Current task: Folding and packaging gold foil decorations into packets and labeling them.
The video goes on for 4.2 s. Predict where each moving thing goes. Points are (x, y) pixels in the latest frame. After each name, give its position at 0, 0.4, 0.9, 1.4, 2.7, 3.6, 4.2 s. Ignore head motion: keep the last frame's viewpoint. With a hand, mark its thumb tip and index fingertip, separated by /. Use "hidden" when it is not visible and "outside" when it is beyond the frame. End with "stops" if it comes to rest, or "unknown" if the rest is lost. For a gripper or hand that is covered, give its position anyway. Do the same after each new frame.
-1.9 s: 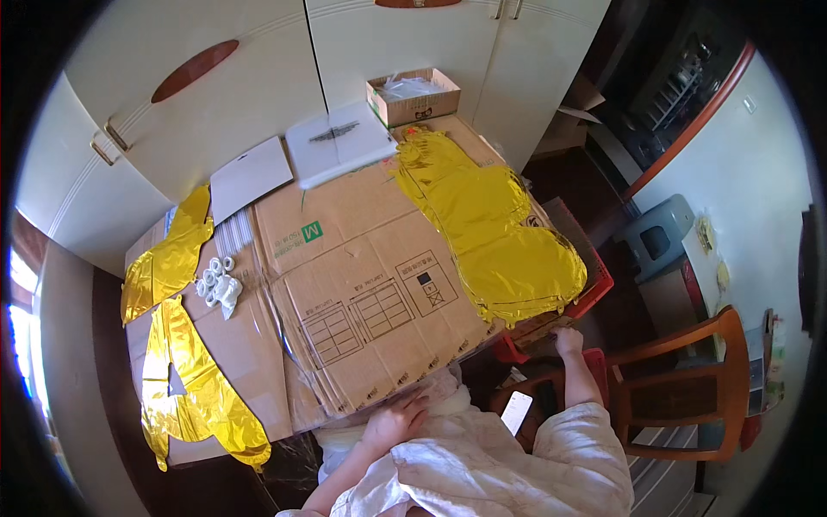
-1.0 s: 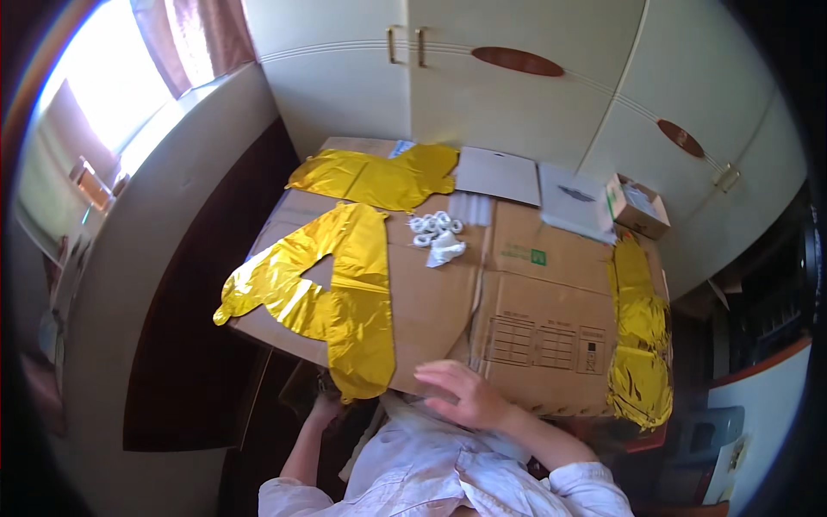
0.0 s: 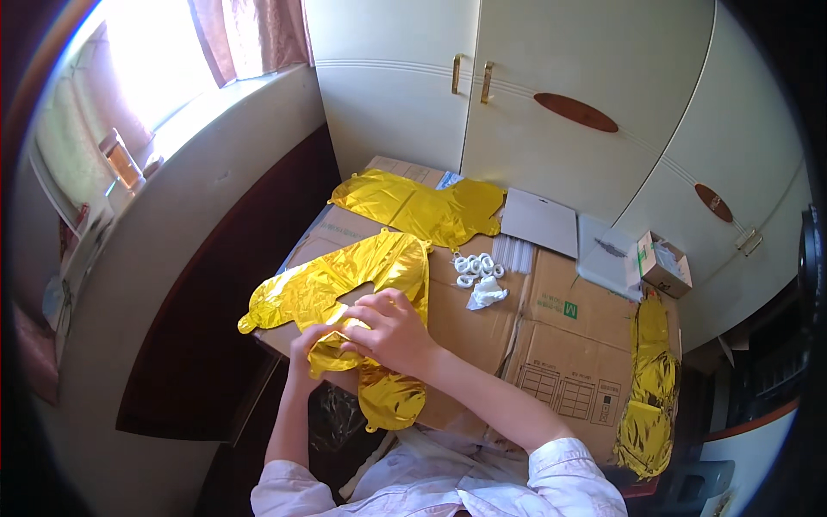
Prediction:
gold foil letter A balloon: (355, 304) (309, 243) (152, 190) (254, 156) (537, 356) (563, 349) (563, 349)
crumpled white wrapper: (486, 295) (486, 295) (486, 295) (486, 295) (493, 288) (597, 321) (663, 300)
left hand: (342, 351)/(329, 322) (243, 271)/(244, 266) (109, 214)/(113, 214) (266, 194)/(264, 170) (491, 302)/(496, 292) (518, 362)/(524, 355) (457, 340)/(462, 338)
right hand: (350, 348)/(352, 328) (388, 329)/(391, 288) (385, 327)/(392, 286) (422, 286)/(407, 271) (558, 356)/(565, 333) (604, 329)/(606, 326) (668, 301)/(667, 302)

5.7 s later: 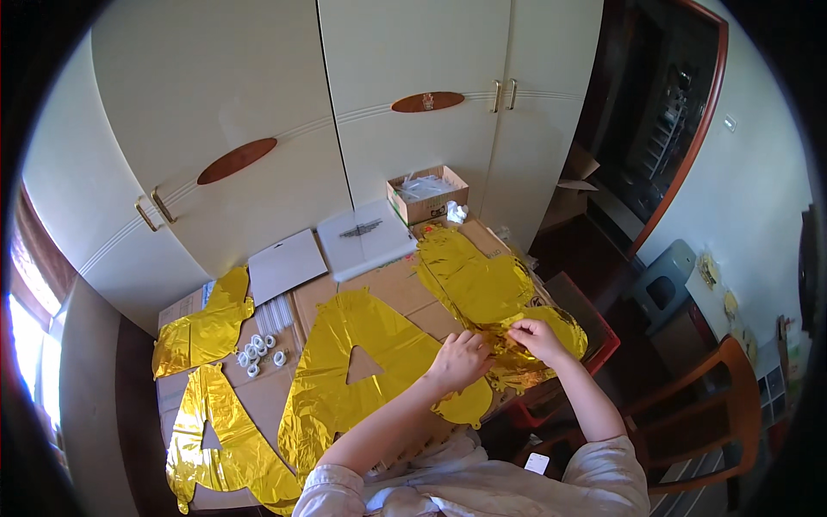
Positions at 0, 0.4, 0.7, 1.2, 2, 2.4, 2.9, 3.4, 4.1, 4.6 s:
long rounded gold foil balloon: (491, 295) (500, 289) (499, 271) (566, 161) (406, 358) (389, 382) (381, 379) stops
left hand: (490, 363)/(485, 351) (492, 321)/(485, 316) (485, 316)/(479, 275) (483, 317)/(478, 280) (390, 350)/(378, 325) (339, 349)/(312, 313) (365, 387)/(354, 350) (372, 369)/(357, 335) (377, 364)/(357, 328) (356, 369)/(332, 332)
right hand: (510, 331)/(507, 334) (522, 295)/(521, 298) (524, 268)/(522, 274) (613, 127)/(602, 125) (395, 452)/(386, 446) (385, 446)/(366, 421) (409, 363)/(405, 332) (404, 364)/(397, 331) (408, 365)/(399, 341) (404, 363)/(397, 335)

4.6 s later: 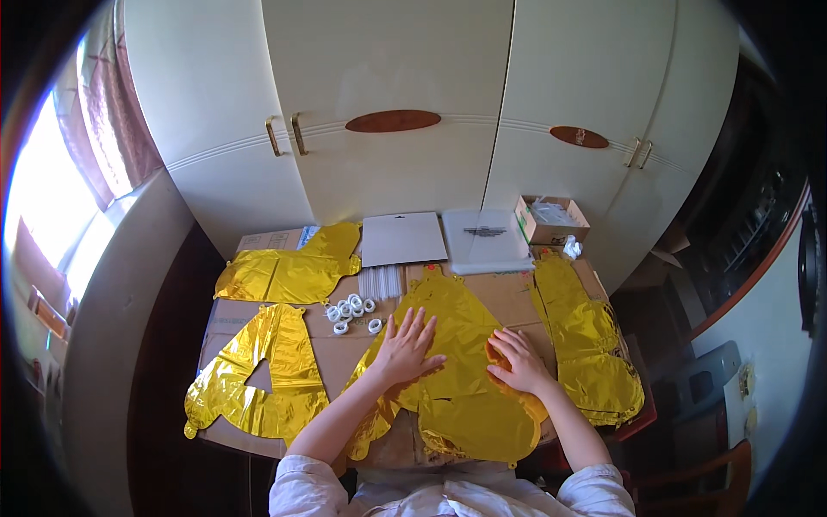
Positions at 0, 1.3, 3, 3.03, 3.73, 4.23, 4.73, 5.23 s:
left hand: (444, 360)/(432, 317) (300, 415)/(279, 389) (382, 427)/(382, 396) (382, 427)/(382, 396) (327, 292)/(322, 289) (332, 275)/(330, 276) (303, 264)/(304, 263) (308, 287)/(306, 282)
right hand: (489, 369)/(492, 341) (487, 372)/(489, 344) (487, 373)/(492, 344) (487, 373)/(492, 344) (455, 352)/(454, 326) (361, 288)/(357, 276) (326, 294)/(324, 281) (319, 274)/(325, 272)

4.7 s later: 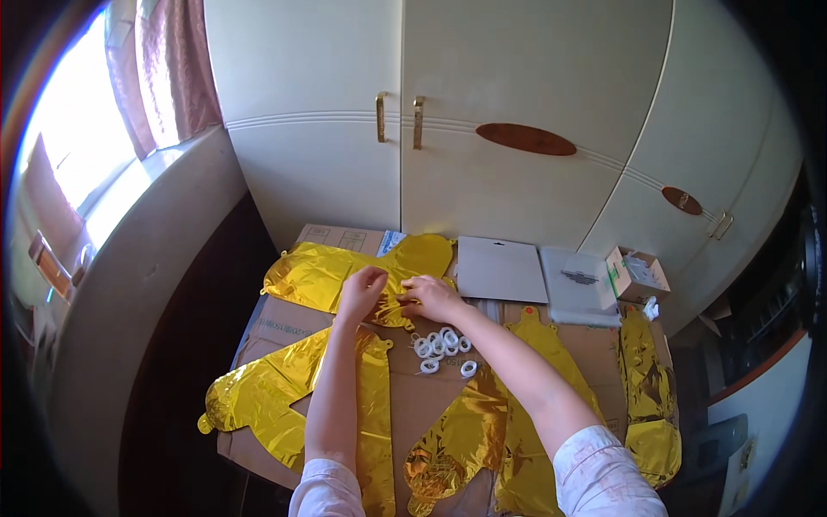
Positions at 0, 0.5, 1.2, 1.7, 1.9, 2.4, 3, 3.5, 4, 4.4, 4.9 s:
branched gold foil letter balloon: (362, 278) (359, 274) (361, 275) (360, 275) (358, 275) (361, 273) (369, 254) (232, 152) (341, 228) (537, 367) (663, 378)
left hand: (383, 276)/(383, 273) (385, 304)/(381, 296) (380, 291)/(373, 291) (377, 292)/(380, 292) (384, 302)/(384, 297) (377, 288)/(373, 289) (342, 253)/(338, 252) (179, 156)/(171, 150) (239, 184)/(235, 178) (452, 294)/(449, 286) (533, 385)/(539, 337)
right hand: (402, 314)/(400, 298) (397, 290)/(402, 288) (411, 287)/(411, 280) (409, 299)/(407, 297) (407, 294)/(408, 292) (401, 315)/(403, 293) (397, 306)/(402, 272) (390, 308)/(396, 267) (443, 295)/(488, 240) (569, 363)/(571, 300) (736, 277)/(734, 265)

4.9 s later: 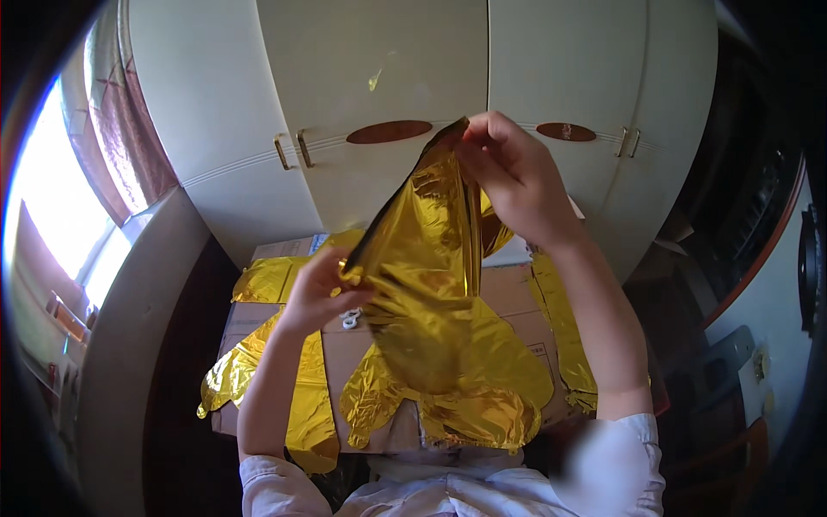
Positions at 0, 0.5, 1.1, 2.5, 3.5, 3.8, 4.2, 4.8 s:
branched gold foil letter balloon: (426, 252) (480, 226) (462, 355) stops
left hand: (367, 293)/(357, 257) (414, 245)/(414, 239) (415, 346)/(417, 341) (464, 400)/(465, 360) (463, 364)/(462, 328) unknown
right hand: (457, 152)/(458, 146) (564, 188)/(561, 178) (503, 433)/(498, 429) (506, 417)/(505, 406) (493, 327)/(501, 319) (493, 331)/(500, 327) (490, 332)/(488, 324) (480, 355)/(476, 336)

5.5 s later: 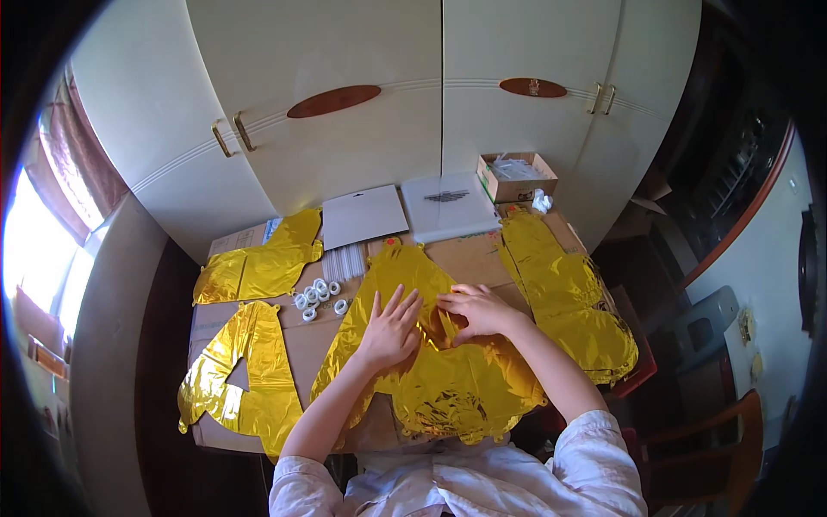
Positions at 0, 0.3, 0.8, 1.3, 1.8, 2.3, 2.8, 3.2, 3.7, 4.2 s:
left hand: (421, 333)/(419, 312) (444, 346)/(451, 334) (448, 346)/(443, 305) stops
right hand: (455, 346)/(440, 302) (455, 344)/(439, 301) (456, 344)/(442, 294) (535, 415)/(552, 404) (511, 427)/(504, 429) (509, 424)/(506, 424) (528, 410)/(532, 408) (505, 414)/(509, 411) (487, 398)/(484, 382) (473, 405)/(462, 391)

